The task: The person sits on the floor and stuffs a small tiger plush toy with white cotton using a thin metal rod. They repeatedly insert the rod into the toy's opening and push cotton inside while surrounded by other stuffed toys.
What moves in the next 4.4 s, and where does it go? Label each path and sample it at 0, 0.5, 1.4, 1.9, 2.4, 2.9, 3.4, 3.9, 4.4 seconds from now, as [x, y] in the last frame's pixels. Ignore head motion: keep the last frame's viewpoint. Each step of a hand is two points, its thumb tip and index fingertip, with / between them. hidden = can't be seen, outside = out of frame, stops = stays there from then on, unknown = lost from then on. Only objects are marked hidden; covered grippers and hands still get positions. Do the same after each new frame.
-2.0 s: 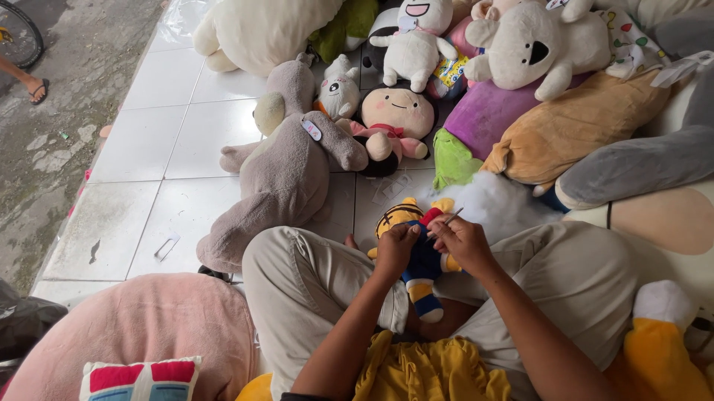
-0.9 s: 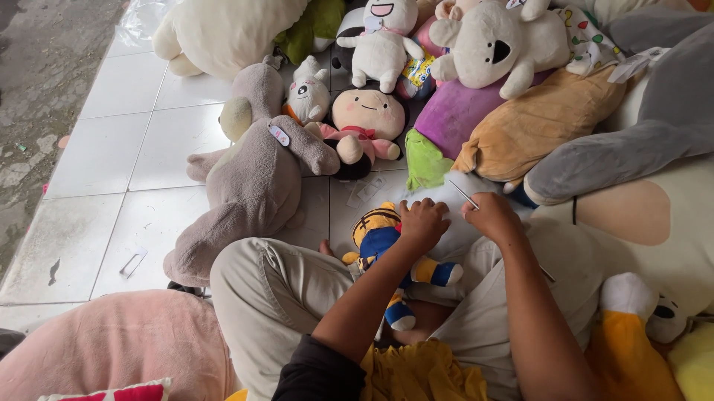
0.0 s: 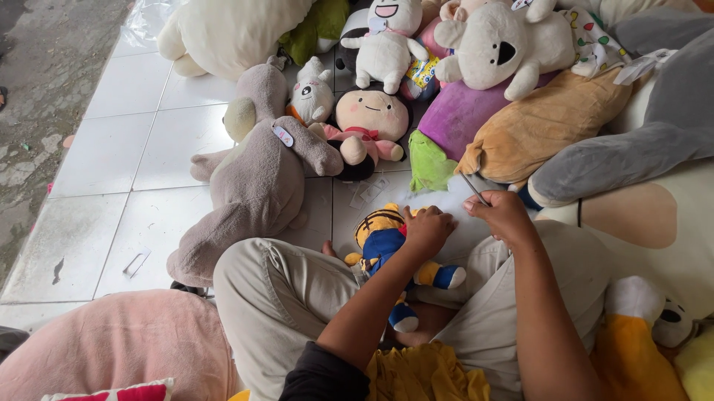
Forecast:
thin metal rod: [492, 214] [472, 243] [439, 257] [439, 250] [440, 261] [438, 251] [439, 262] [438, 260] [431, 259]
small tuft of white cotton: [457, 207] [425, 229] [405, 237] [406, 243] [394, 244] [400, 242] [399, 260] [401, 257] [394, 245]
left hand: [452, 226]/[451, 222] [414, 217]/[414, 205] [402, 240]/[405, 234] [401, 244]/[407, 246] [391, 241]/[399, 249] [396, 241]/[401, 242] [399, 256]/[403, 267] [402, 252]/[405, 265] [395, 239]/[399, 238]
right hand: [471, 209]/[470, 207] [438, 225]/[434, 219] [413, 244]/[410, 241] [406, 244]/[404, 237] [400, 246]/[403, 247] [404, 242]/[405, 233] [404, 262]/[404, 258] [401, 257]/[401, 253] [400, 247]/[405, 243]

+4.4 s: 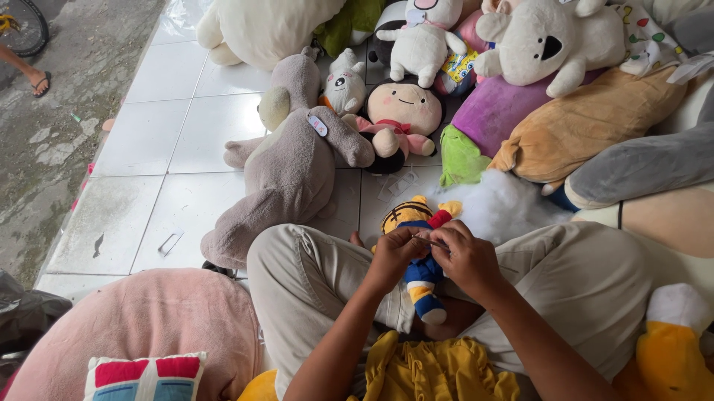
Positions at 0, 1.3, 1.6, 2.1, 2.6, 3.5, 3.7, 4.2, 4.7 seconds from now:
thin metal rod: [463, 256] [471, 246] [484, 249] [448, 246] [468, 257] [448, 252] [460, 244] [463, 259] [507, 224]
left hand: [426, 233]/[430, 233] [437, 242]/[435, 232] [424, 242]/[421, 239] [420, 233]/[420, 237] [421, 233]/[423, 239] [419, 236]/[421, 248] [421, 234]/[425, 246] [421, 234]/[425, 241] [417, 232]/[419, 234]
right hand: [431, 243]/[436, 239] [436, 233]/[437, 236] [457, 238]/[453, 237] [431, 242]/[427, 237] [436, 255]/[435, 253] [432, 248]/[435, 250] [438, 237]/[439, 237] [434, 249]/[439, 255] [503, 216]/[474, 208]

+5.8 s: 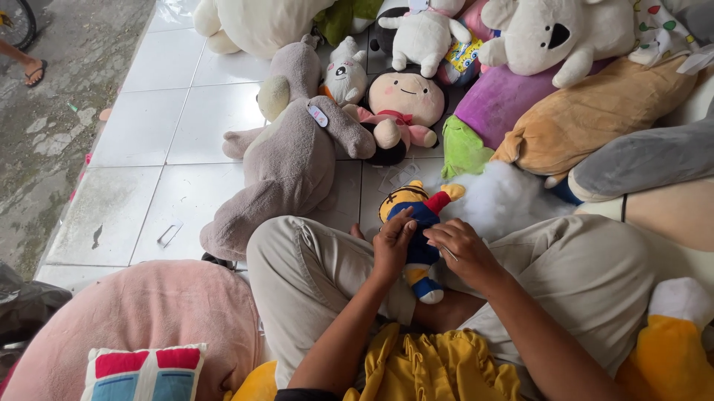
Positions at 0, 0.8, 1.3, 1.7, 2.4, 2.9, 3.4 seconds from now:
small tiger plush in blue outfit: [418, 232] [403, 210] [407, 207] [395, 213] [390, 212] [400, 216] [403, 219]
thin metal rod: [448, 251] [459, 265] [459, 259] [442, 264] [444, 259] [474, 233] [480, 229]
left hand: [413, 219]/[417, 219] [387, 216]/[397, 212] [398, 215]/[398, 207] [394, 217]/[388, 210] [385, 224]/[373, 209] [397, 216]/[381, 200] [406, 229]/[402, 208]
right hand: [428, 238]/[425, 238] [439, 245]/[430, 232] [444, 234]/[433, 228] [430, 248]/[426, 243] [427, 240]/[424, 235] [457, 221]/[449, 220] [463, 221]/[450, 222]

